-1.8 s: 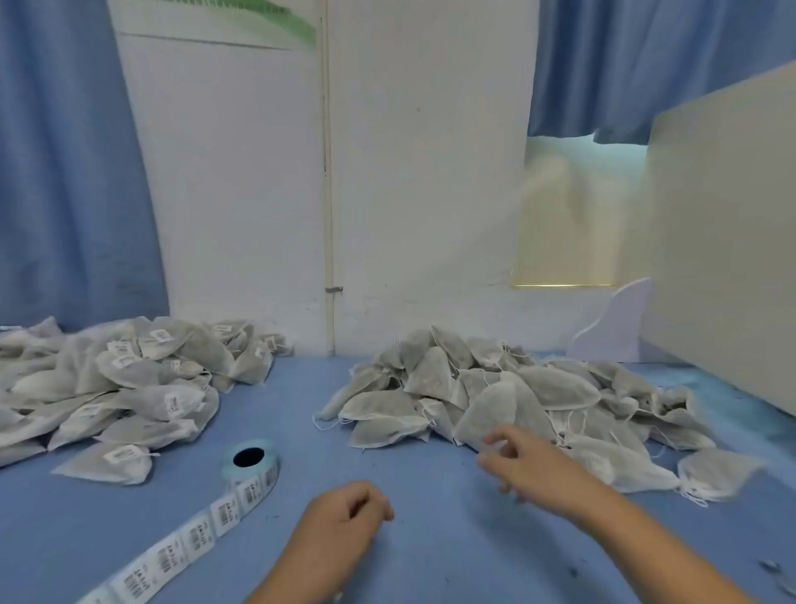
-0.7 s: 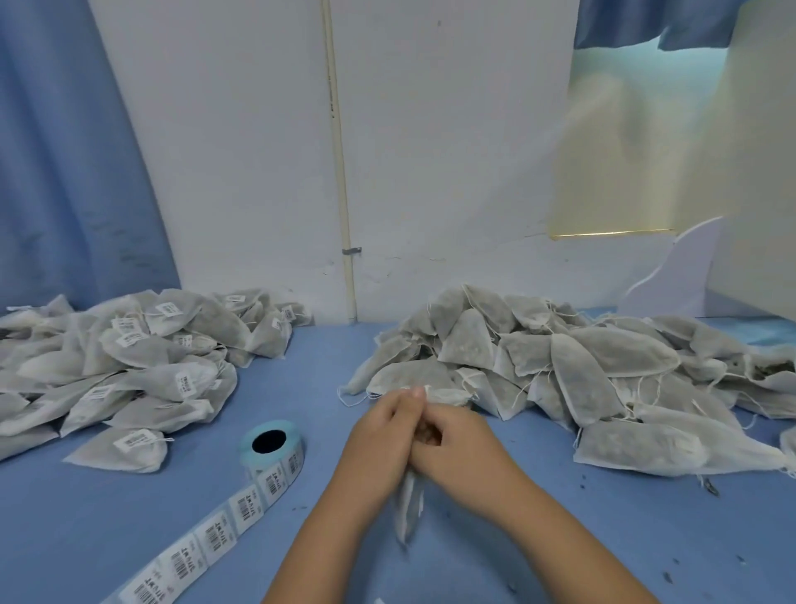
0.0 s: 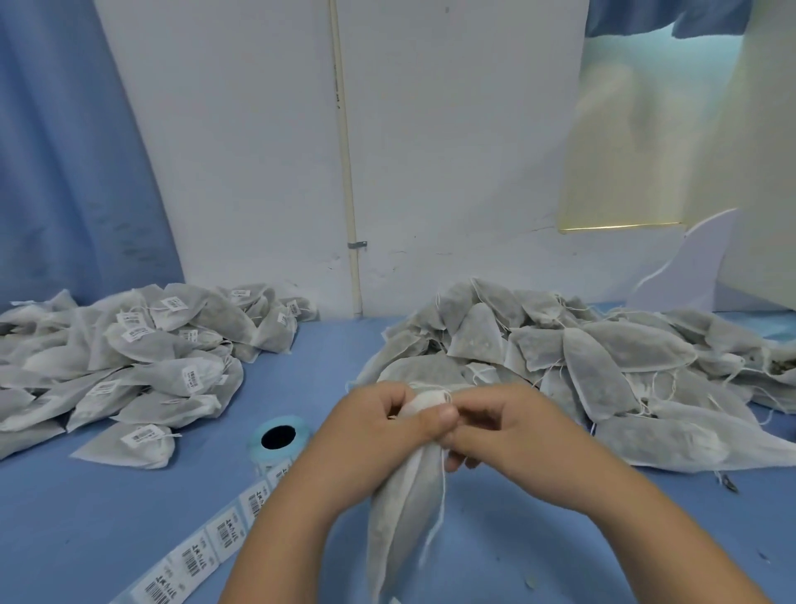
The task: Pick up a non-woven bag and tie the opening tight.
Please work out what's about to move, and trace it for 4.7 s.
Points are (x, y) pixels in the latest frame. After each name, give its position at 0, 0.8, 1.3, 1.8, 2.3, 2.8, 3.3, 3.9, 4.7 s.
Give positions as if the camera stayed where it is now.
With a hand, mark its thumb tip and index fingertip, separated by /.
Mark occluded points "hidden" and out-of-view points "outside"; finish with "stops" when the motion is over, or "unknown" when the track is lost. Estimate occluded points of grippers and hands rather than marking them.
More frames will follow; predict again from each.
white non-woven drawstring bag: (405, 504) (386, 502) (441, 524) (440, 507) (452, 544) (467, 527) (437, 549) (407, 558) (420, 532)
left hand: (455, 405)/(422, 431) (402, 404)/(429, 411) (477, 396)/(507, 418) (460, 368)/(484, 364) (524, 417)/(534, 462) (487, 377)/(474, 405) (482, 411)/(473, 441) (461, 439)/(470, 460) (454, 414)/(461, 444)
right hand: (439, 429)/(429, 442) (454, 407)/(439, 436) (489, 367)/(488, 381) (470, 404)/(470, 430) (518, 391)/(527, 421) (503, 382)/(503, 389) (478, 426)/(480, 433) (474, 452)/(470, 461) (450, 434)/(456, 426)

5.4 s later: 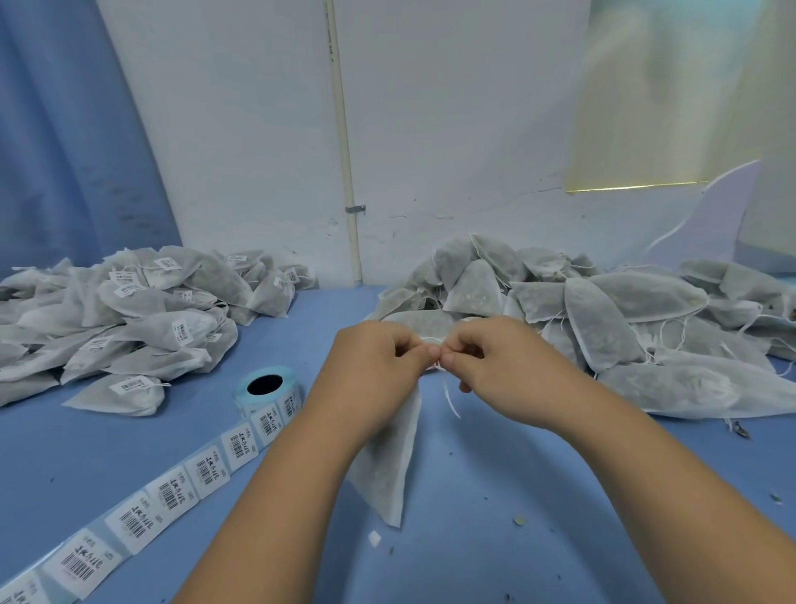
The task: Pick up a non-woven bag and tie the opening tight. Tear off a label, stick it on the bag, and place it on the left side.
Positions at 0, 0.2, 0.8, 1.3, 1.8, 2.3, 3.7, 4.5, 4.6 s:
white non-woven drawstring bag: (389, 446) (393, 443) (411, 444) (407, 445) (418, 443) (425, 455) (167, 468) outside outside
left hand: (434, 342)/(427, 370) (437, 337)/(435, 359) (432, 329)/(425, 363) (428, 330)/(432, 367) (435, 349)/(442, 373) (458, 381)/(454, 386) (168, 409)/(196, 413) outside outside
right hand: (437, 351)/(445, 371) (438, 352)/(454, 374) (437, 342)/(444, 356) (431, 344)/(439, 359) (450, 357)/(457, 364) (497, 312)/(499, 325) (330, 448)/(300, 464) (215, 390)/(251, 413) (216, 386)/(256, 413)

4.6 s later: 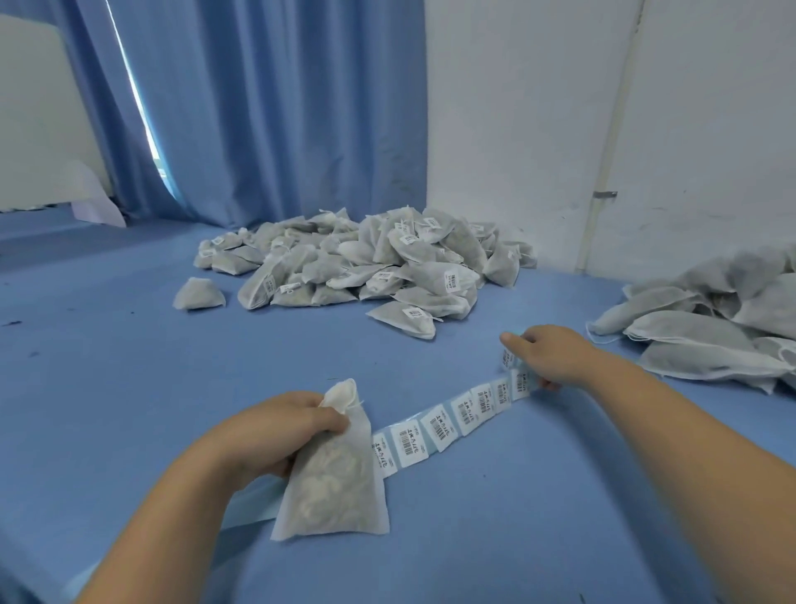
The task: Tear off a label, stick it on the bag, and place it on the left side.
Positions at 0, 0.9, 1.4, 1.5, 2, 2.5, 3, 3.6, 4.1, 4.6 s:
white non-woven drawstring bag: (335, 473) (422, 411) (407, 411) (400, 407) (415, 413) (444, 404) (623, 496) (638, 495) (620, 485) (628, 503)
blue roll of barcode labels: (524, 355) (542, 328) (551, 325) stops
white barcode label: hidden hidden (456, 421) (449, 411) (484, 403) (522, 394) (666, 357) (668, 413) (696, 402) (648, 419)
left hand: (342, 422)/(349, 432) (429, 371)/(441, 379) (425, 379)/(443, 394) (418, 377)/(438, 394) (425, 378)/(446, 389) (441, 360)/(457, 364) (667, 439)/(644, 430) (667, 445)/(657, 440) (631, 436)/(626, 434) (648, 449)/(629, 454)
right hand: (502, 332)/(526, 365) (520, 327)/(524, 326) (458, 411)/(473, 405) (448, 411)/(467, 407) (455, 402)/(467, 417) (541, 392)/(542, 401) (743, 389)/(695, 379) (741, 430)/(749, 384) (751, 409)/(772, 375) (701, 444)/(691, 394)

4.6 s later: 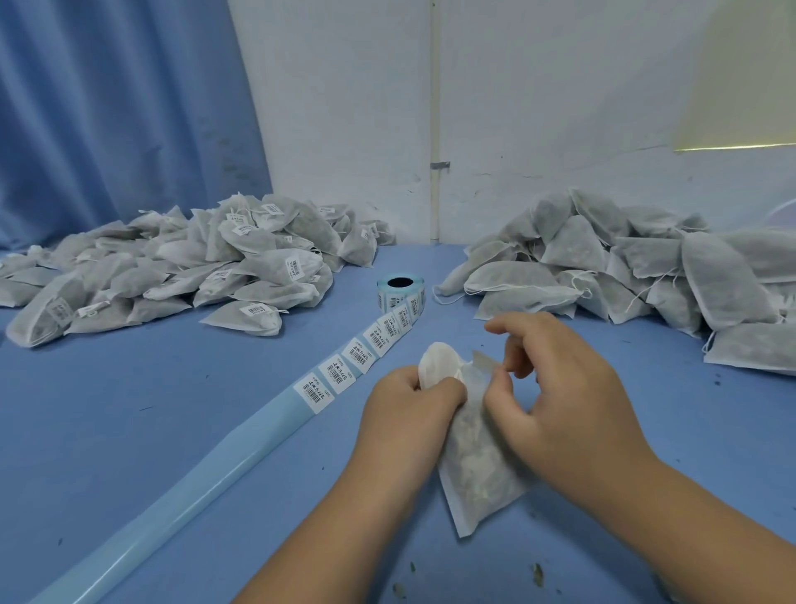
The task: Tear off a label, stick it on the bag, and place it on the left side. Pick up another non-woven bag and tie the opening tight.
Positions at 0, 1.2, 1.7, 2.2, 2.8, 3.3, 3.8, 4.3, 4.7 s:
white non-woven drawstring bag: (476, 446) (481, 448) (444, 418) (309, 273) (265, 204) stops
white non-woven drawstring bag: (522, 301) (522, 301) (522, 301) (522, 301) (522, 301) (522, 301) (527, 304) (572, 353) (577, 385)
white barcode label: (485, 364) (478, 378) (425, 353) (347, 271) (268, 188) stops
left hand: (460, 394)/(452, 403) (469, 362)/(487, 385) (423, 348)/(433, 353) (263, 313)/(286, 318) (329, 325)/(344, 322) (473, 346)/(493, 352) (475, 349)/(492, 346) (545, 349)/(541, 328) (588, 381)/(589, 365)
right hand: (497, 376)/(484, 331) (468, 389)/(470, 375) (431, 395)/(429, 402) (295, 243)/(298, 251) (402, 308)/(398, 311) (552, 321)/(550, 295) (567, 324)/(557, 297) (610, 354)/(620, 352) (641, 353)/(648, 308)

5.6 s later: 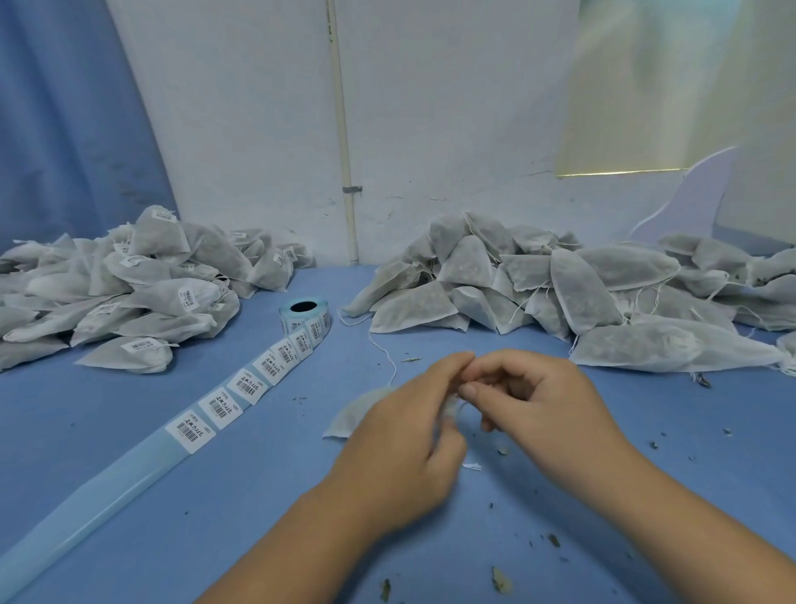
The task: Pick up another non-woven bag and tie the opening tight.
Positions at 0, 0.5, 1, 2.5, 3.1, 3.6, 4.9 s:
white non-woven drawstring bag: (373, 413) (427, 442) (438, 440) (441, 517) (444, 521) (448, 522) (453, 521)
left hand: (454, 420)/(478, 356) (459, 382)/(468, 410) (447, 383)/(458, 390) (440, 402)/(445, 419) (446, 419)/(452, 435) (454, 410)/(441, 420) (458, 393)/(457, 414)
right hand: (460, 388)/(455, 386) (471, 385)/(460, 387) (465, 409)/(465, 415) (448, 403)/(454, 414) (449, 427)/(460, 431) (461, 423)/(466, 434) (457, 401)/(457, 415)

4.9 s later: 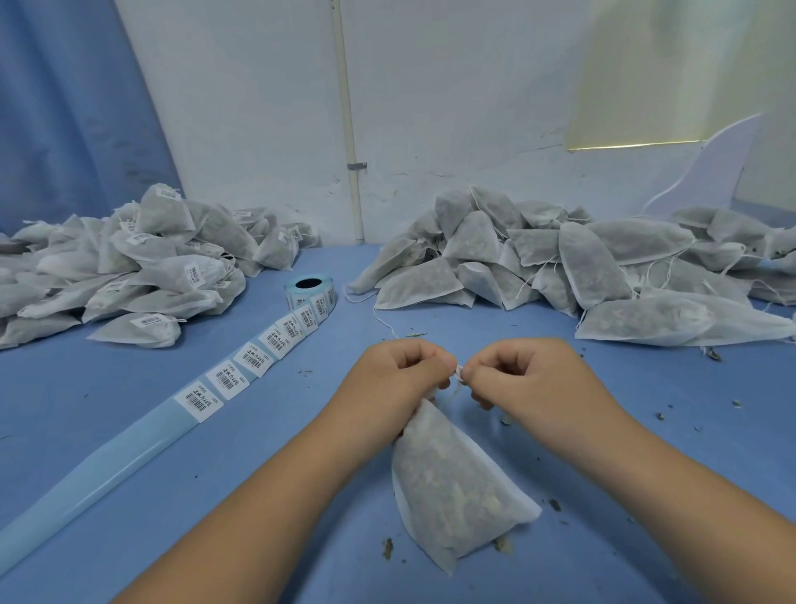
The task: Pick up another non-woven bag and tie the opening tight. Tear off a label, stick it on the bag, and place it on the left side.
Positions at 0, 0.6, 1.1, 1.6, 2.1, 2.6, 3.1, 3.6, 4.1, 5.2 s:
white non-woven drawstring bag: (454, 483) (430, 491) (430, 490) (425, 478) (418, 469) (418, 455) (432, 429) (436, 427) (382, 392) (112, 401)
left hand: (461, 361)/(459, 381) (454, 360)/(452, 383) (456, 360)/(455, 378) (456, 352)/(448, 371) (454, 362)/(451, 376) (457, 364)/(445, 382) (437, 345)/(410, 377) (455, 351)/(468, 381) (375, 356)/(385, 349) (122, 384)/(148, 380)
right hand: (460, 369)/(460, 383) (456, 379)/(459, 387) (473, 360)/(482, 371) (497, 336)/(518, 350) (499, 328)/(515, 338) (526, 321)/(539, 326) (482, 385)/(483, 391) (448, 413)/(441, 407) (427, 423)/(412, 391) (176, 395)/(195, 390)

